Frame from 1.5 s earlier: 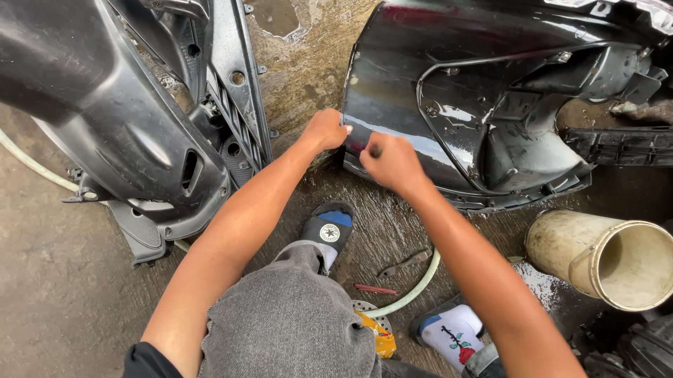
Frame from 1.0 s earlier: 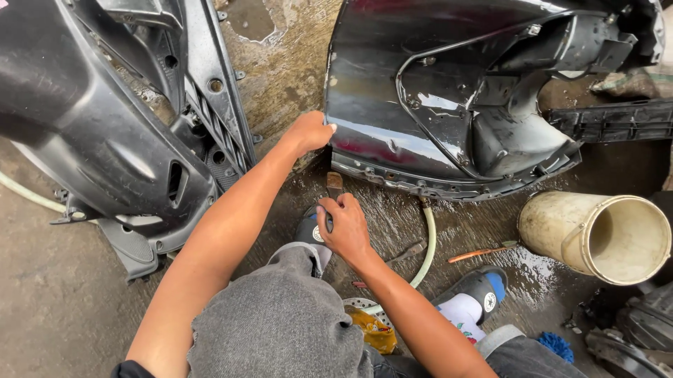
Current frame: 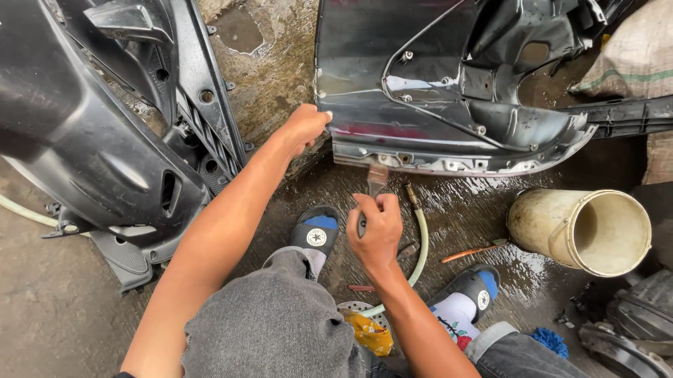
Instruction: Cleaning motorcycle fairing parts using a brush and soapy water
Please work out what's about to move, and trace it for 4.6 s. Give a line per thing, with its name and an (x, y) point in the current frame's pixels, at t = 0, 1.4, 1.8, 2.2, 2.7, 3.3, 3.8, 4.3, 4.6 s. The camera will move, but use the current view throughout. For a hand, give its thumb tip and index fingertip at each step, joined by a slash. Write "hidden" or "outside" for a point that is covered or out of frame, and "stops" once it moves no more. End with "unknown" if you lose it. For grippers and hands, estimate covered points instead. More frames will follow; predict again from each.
glossy black motorcycle fairing panel: (442, 76) (446, 67) (446, 71) (455, 54) (455, 44) (445, 55) (444, 51) (445, 53) (450, 59)
dark-handled paintbrush: (371, 194) (361, 178) (410, 178) (439, 144) (462, 118) (405, 124) (414, 124) (415, 122) (389, 138)
left hand: (326, 118)/(319, 120) (324, 115)/(315, 116) (324, 114)/(313, 112) (352, 125)/(339, 115) (352, 152)/(369, 131) (349, 149)/(366, 129) (349, 148)/(366, 127) (354, 151)/(366, 127) (361, 157)/(367, 129)
right hand: (358, 207)/(351, 199) (349, 194)/(344, 188) (406, 182)/(396, 168) (427, 153)/(425, 141) (463, 118)/(453, 110) (397, 138)/(395, 131) (400, 138)/(397, 129) (408, 139)/(408, 133) (378, 142)/(382, 137)

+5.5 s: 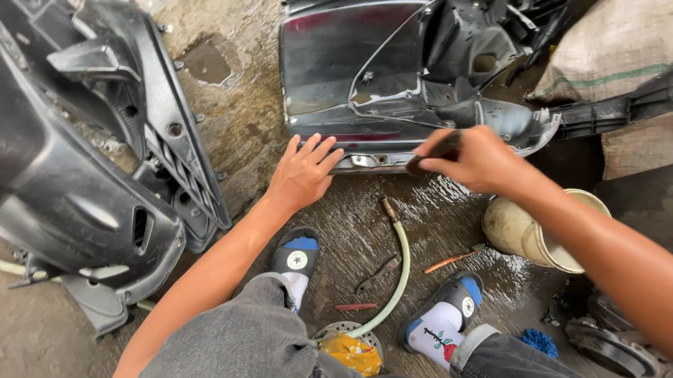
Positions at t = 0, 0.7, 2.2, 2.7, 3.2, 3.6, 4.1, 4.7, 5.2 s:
glossy black motorcycle fairing panel: (410, 79) (414, 78) (394, 76) (395, 79) (396, 83) (397, 85) (400, 84) (403, 82) (407, 84)
dark-handled paintbrush: (436, 151) (551, 221) (420, 190) (426, 173) (435, 159) (431, 163) (450, 160) (456, 153) (454, 151)
right hand: (431, 165)/(427, 157) (548, 227)/(547, 222) (414, 188)/(413, 187) (419, 171)/(419, 170) (427, 166)/(426, 164) (427, 167)/(426, 167) (445, 172)/(444, 168) (446, 163)/(446, 161) (449, 162)/(448, 163)

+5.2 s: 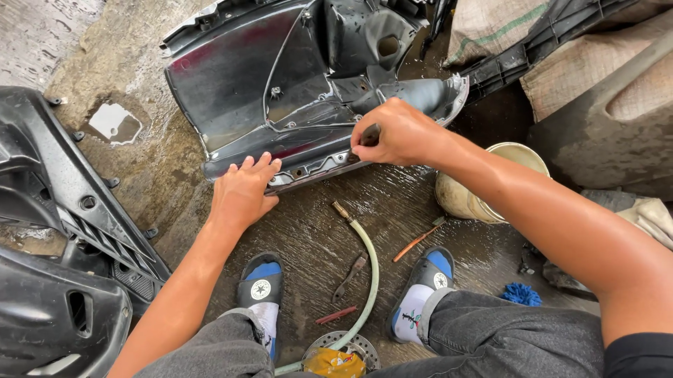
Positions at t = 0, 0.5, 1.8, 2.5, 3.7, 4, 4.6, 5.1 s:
dark-handled paintbrush: (367, 140) (402, 137) (448, 136) (500, 173) (458, 137) (445, 140) (433, 157) (450, 155)
right hand: (366, 151)/(366, 152) (397, 147)/(395, 145) (441, 138)/(442, 132) (500, 174)/(504, 175) (460, 142)/(453, 131) (446, 144)/(440, 135) (432, 158)/(425, 149) (449, 156)/(445, 150)

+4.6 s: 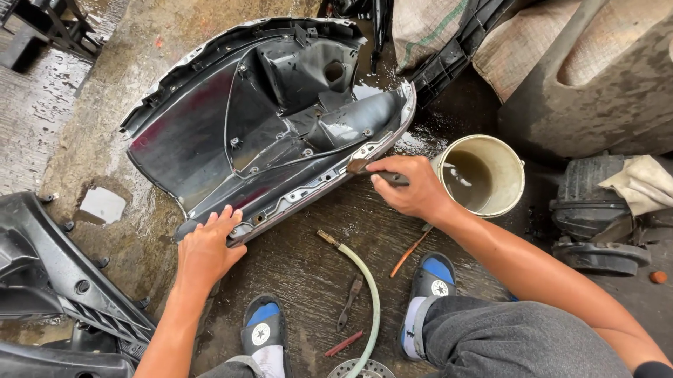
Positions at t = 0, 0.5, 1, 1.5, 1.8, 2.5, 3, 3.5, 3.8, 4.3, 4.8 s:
glossy black motorcycle fairing panel: (268, 126) (274, 122) (265, 120) (255, 125) (251, 129) (256, 132) (257, 128) (262, 127) (265, 135) (269, 150) (269, 154)
dark-handled paintbrush: (379, 173) (398, 166) (461, 173) (357, 153) (277, 200) (284, 175) (293, 169) (324, 167) (411, 132) (465, 170) (460, 139)
left hand: (240, 248)/(240, 211) (246, 245)/(246, 209) (245, 245)/(244, 209) (239, 244)/(238, 207) (238, 245)/(240, 210) (239, 243)/(242, 209) (240, 242)/(245, 208) (242, 240)/(247, 207) (252, 258)/(249, 224) (245, 256)/(254, 228) (271, 263)/(249, 222)
right hand: (378, 175)/(370, 167) (398, 167)/(393, 162) (463, 176)/(465, 175) (352, 161)/(349, 156) (270, 207)/(275, 203) (275, 182)/(289, 190) (286, 169)/(302, 180) (318, 171)/(329, 175) (407, 138)/(401, 138) (465, 170)/(466, 176) (454, 137)/(453, 139)

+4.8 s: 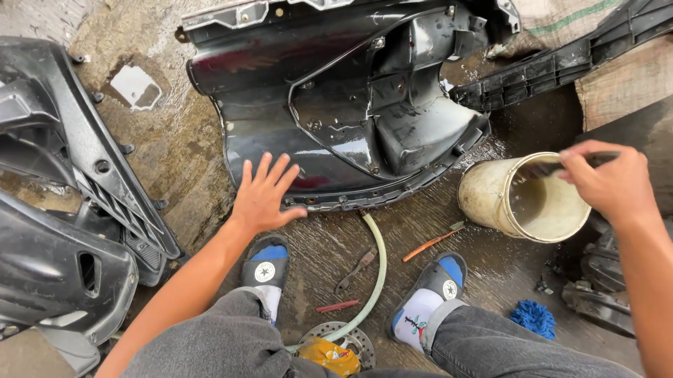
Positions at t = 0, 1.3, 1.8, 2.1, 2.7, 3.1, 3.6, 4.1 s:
glossy black motorcycle fairing panel: (342, 100) (340, 103) (339, 106) (338, 104) (342, 113) (349, 117) (346, 116) (351, 124)
dark-handled paintbrush: (568, 163) (385, 142) (395, 150) (477, 139) (530, 200) (470, 160) (327, 194) (331, 195)
left hand: (305, 215)/(295, 165) (288, 194)/(285, 149) (286, 195)/(284, 151) (278, 195)/(278, 153) (245, 204)/(256, 156) (248, 204)/(261, 150) stops
right hand: (564, 158)/(558, 159) (374, 150)/(380, 150) (393, 143)/(394, 150) (478, 130)/(475, 137) (517, 204)/(516, 206) (461, 175)/(456, 161) (315, 203)/(315, 204) (324, 206)/(326, 205)

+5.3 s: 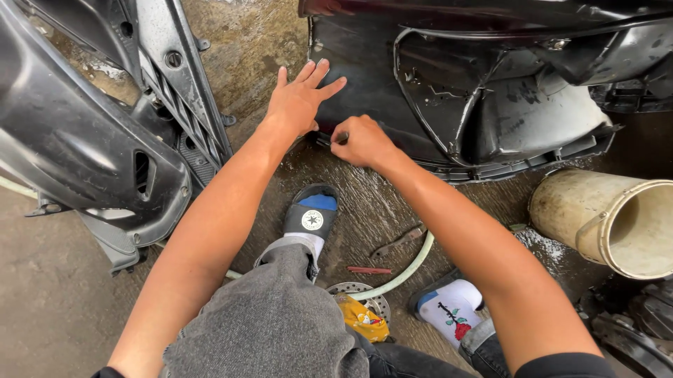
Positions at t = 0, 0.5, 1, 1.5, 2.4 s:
glossy black motorcycle fairing panel: (463, 79) (462, 79) (460, 80) (470, 78) (456, 43)
dark-handled paintbrush: (341, 138) (336, 125) (341, 134) (399, 158) (464, 220)
left hand: (308, 129)/(341, 80) (307, 126)/(341, 78) (311, 128)/(342, 78) (323, 125)/(352, 77) (327, 116)/(354, 68)
right hand: (337, 147)/(337, 145) (340, 135)/(345, 135) (335, 140)/(334, 136) (395, 161)/(392, 157) (489, 240)/(513, 239)

